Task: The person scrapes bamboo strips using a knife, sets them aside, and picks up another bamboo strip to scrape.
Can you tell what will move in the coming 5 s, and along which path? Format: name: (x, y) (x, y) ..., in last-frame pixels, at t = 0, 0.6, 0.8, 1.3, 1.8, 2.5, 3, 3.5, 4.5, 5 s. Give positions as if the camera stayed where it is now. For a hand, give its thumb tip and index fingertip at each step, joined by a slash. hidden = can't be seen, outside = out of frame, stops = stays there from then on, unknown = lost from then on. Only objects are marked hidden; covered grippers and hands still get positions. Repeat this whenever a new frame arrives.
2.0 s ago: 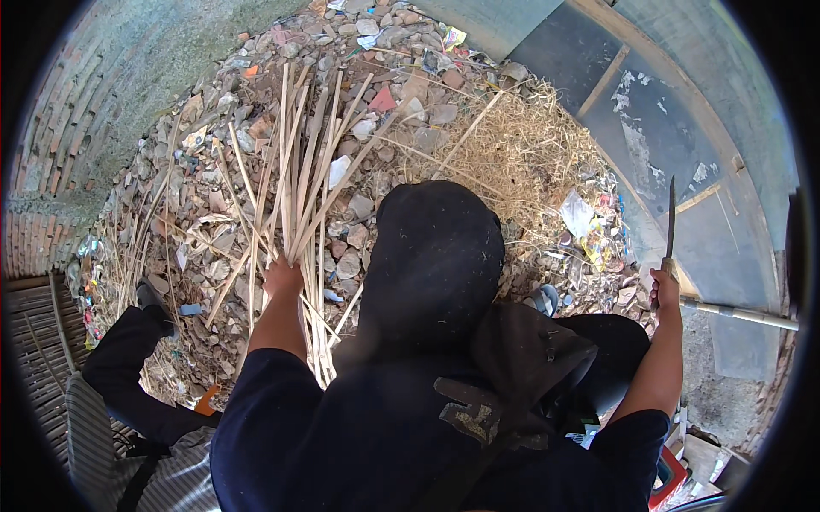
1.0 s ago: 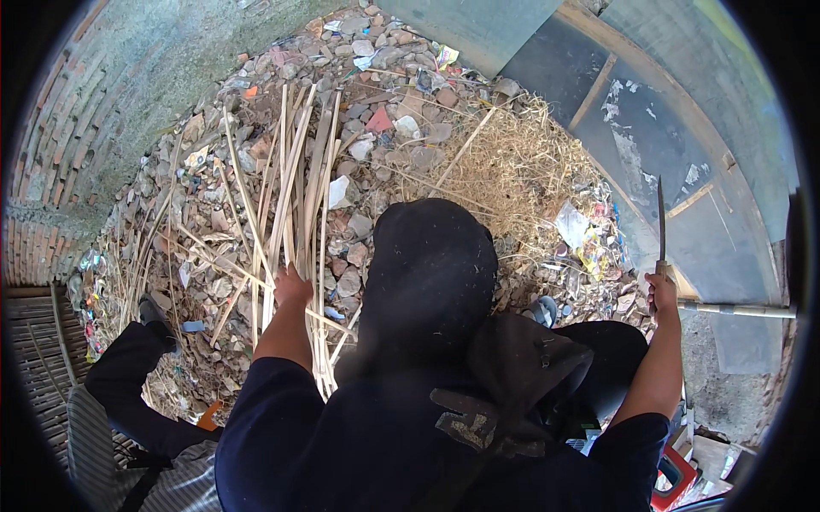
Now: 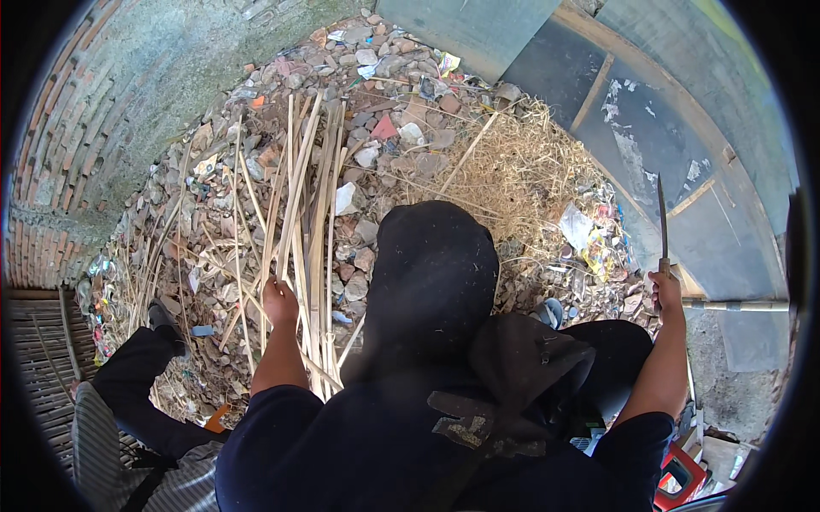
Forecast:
long knife with wooden handle: (664, 237) (662, 236) (662, 236) (662, 232) (664, 229) (672, 225) (536, 198) (545, 155) (559, 149) (580, 149)
long pale bamboo strip: hidden hidden hidden (303, 183) (233, 94) (501, 106) (518, 168) (512, 171) (515, 179) (517, 186)
left hand: (278, 283)/(273, 277) (290, 279)/(275, 276) (299, 281)/(288, 277) (279, 268)/(282, 275) (234, 231)/(228, 226) (374, 261)/(370, 270) (383, 303)/(364, 315) (377, 302)/(359, 313) (382, 291)/(359, 304) (381, 292)/(357, 301)
right hand: (650, 273)/(656, 277) (650, 274)/(654, 278) (651, 275)/(655, 278) (649, 272)/(657, 276) (649, 262)/(653, 267) (661, 237)/(666, 226) (588, 246)/(587, 230) (587, 217)/(586, 209) (589, 222)/(586, 216) (600, 212)/(594, 211)

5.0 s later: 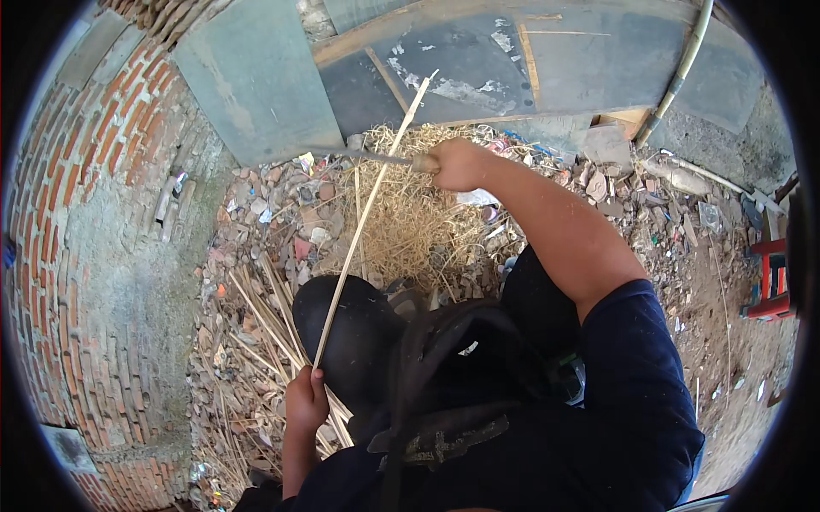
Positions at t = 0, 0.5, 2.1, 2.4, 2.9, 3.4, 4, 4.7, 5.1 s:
long knife with wooden handle: (372, 156) (371, 156) (357, 186) (400, 112) (406, 124) (406, 125) (374, 161) (430, 89) (377, 158)
right hand: (435, 176)/(436, 178) (437, 178)/(438, 177) (439, 166)/(436, 164) (465, 147)/(459, 139) (469, 145)/(467, 137) (469, 147)/(467, 140) (464, 155)/(458, 148) (466, 143)/(468, 137) (459, 164)/(456, 156)

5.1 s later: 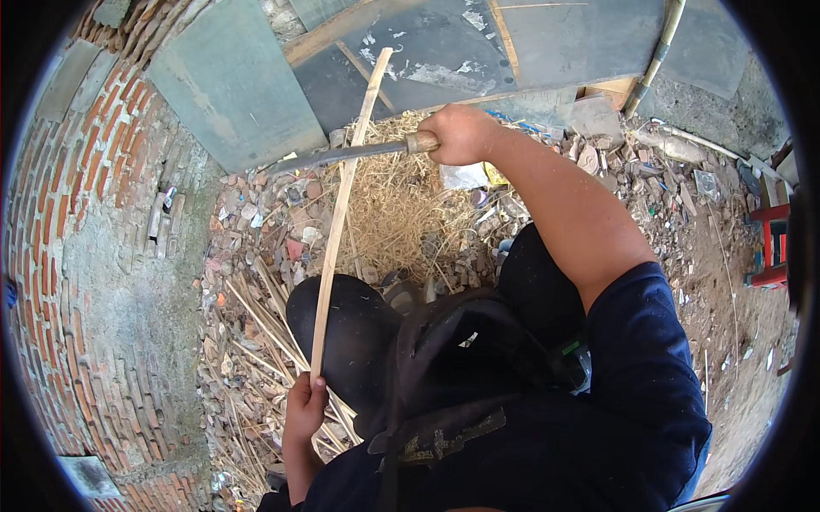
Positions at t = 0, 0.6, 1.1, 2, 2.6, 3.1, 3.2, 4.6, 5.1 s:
long knife with wooden handle: (356, 152) (342, 196) (340, 206) (339, 228) (371, 129) (381, 118) (377, 132) (404, 108) (395, 107)
long pale bamboo strip: (337, 227) (335, 263) (337, 265) (346, 278) (346, 276) (348, 268) (345, 270) (360, 264) (360, 263)
right hand: (440, 151)/(437, 142) (428, 176)/(421, 171) (424, 185)/(416, 181) (418, 194)/(418, 190) (440, 158)/(438, 155) (446, 146)/(448, 139) (443, 150)/(443, 144) (482, 125)/(477, 117) (475, 126)/(473, 119)

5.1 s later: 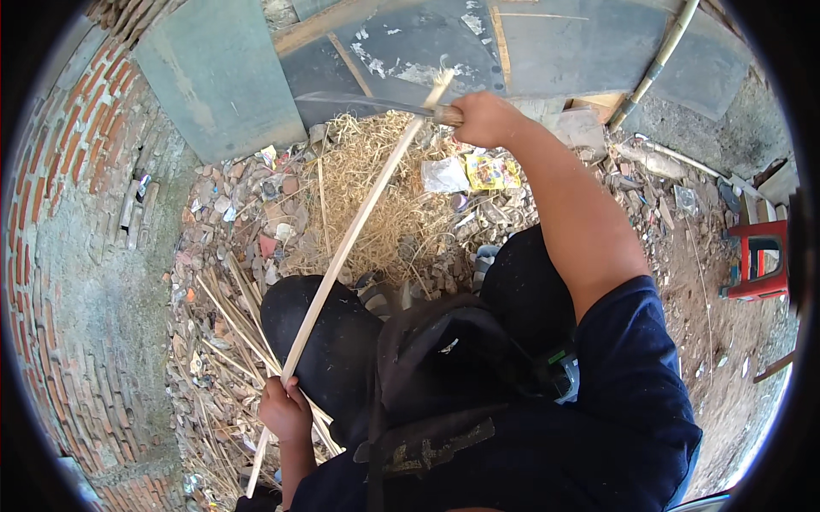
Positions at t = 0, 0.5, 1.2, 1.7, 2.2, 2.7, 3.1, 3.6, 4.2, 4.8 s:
long knife with wooden handle: (384, 104) (414, 72) (449, 70) (444, 24) (333, 170) (365, 121) (366, 140) (382, 89) (400, 106) (348, 149)
long pale bamboo strip: (337, 264) (330, 266) (338, 261) (330, 218) (329, 227) (326, 256) (328, 251) (319, 244) (331, 268) (328, 261)
right hand: (465, 129)/(462, 121) (485, 113)/(482, 104) (499, 114)/(497, 105) (483, 93)/(485, 85) (433, 153)/(428, 143) (429, 147)/(425, 140) (426, 150)/(425, 147) (438, 140)/(435, 134) (461, 131)/(461, 122) (446, 146)/(438, 135)

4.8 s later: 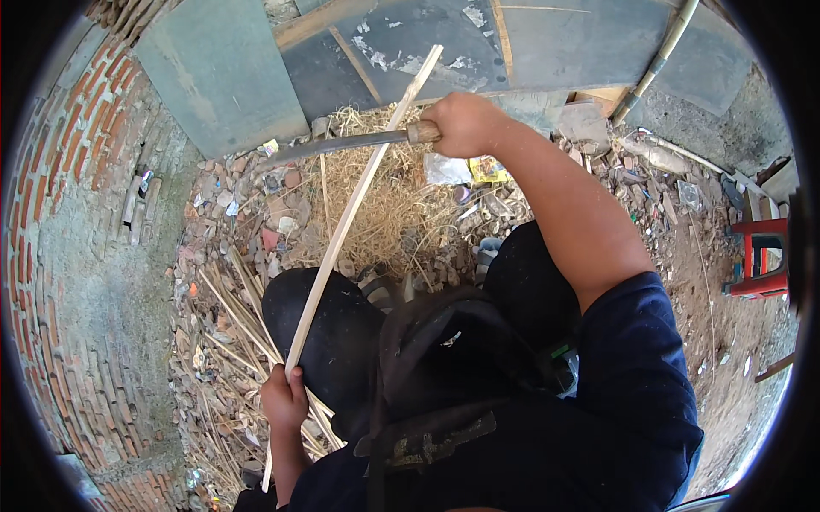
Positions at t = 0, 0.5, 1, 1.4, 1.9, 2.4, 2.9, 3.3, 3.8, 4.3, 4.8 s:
long knife with wooden handle: (354, 141) (361, 136) (397, 103) (360, 150) (363, 148) (364, 131) (405, 84) (375, 103) (348, 134) (390, 83) (361, 136)
long pale bamboo strip: (332, 252) (333, 249) (330, 252) (336, 250) (328, 254) (333, 249) (333, 248) (324, 227) (327, 246) (320, 258) (328, 245)
right hand: (451, 138)/(443, 128) (456, 135)/(451, 123) (468, 128)/(461, 121) (451, 140)/(444, 134) (449, 147)/(442, 137) (457, 137)/(450, 127) (477, 122)/(472, 112) (460, 126)/(453, 116) (427, 150)/(422, 144) (443, 132)/(444, 123) (423, 147)/(423, 141)

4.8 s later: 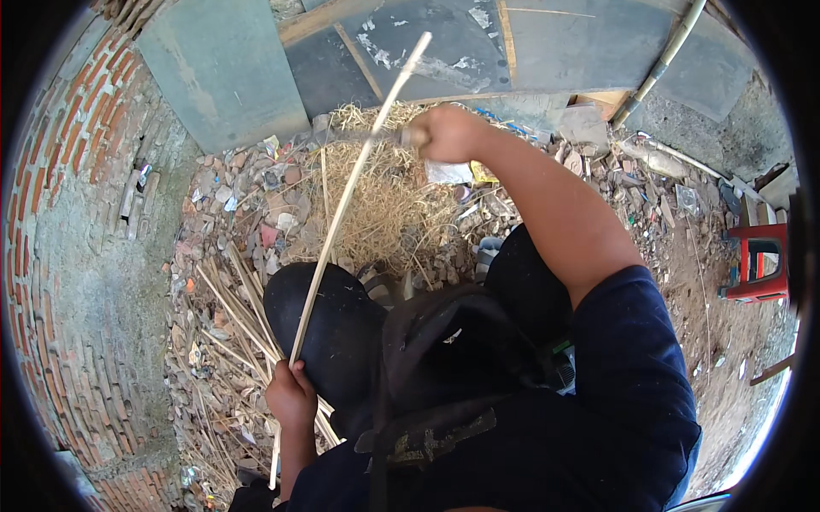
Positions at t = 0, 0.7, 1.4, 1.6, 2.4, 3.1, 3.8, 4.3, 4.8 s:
long knife with wooden handle: (363, 136) (396, 68) (384, 87) (408, 58) (330, 172) (325, 178) (311, 223) (313, 222) (322, 201)
long pale bamboo strip: (328, 243) (328, 238) (324, 215) (327, 220) (323, 217) (317, 224) (323, 232) (325, 239) (327, 243)
right hand: (423, 147)/(424, 141) (459, 114)/(454, 103) (458, 110)/(447, 96) (468, 107)/(465, 96) (420, 155)/(409, 145) (411, 174)/(403, 167) (397, 185)/(392, 181) (405, 179)/(396, 173) (412, 173)/(406, 167)

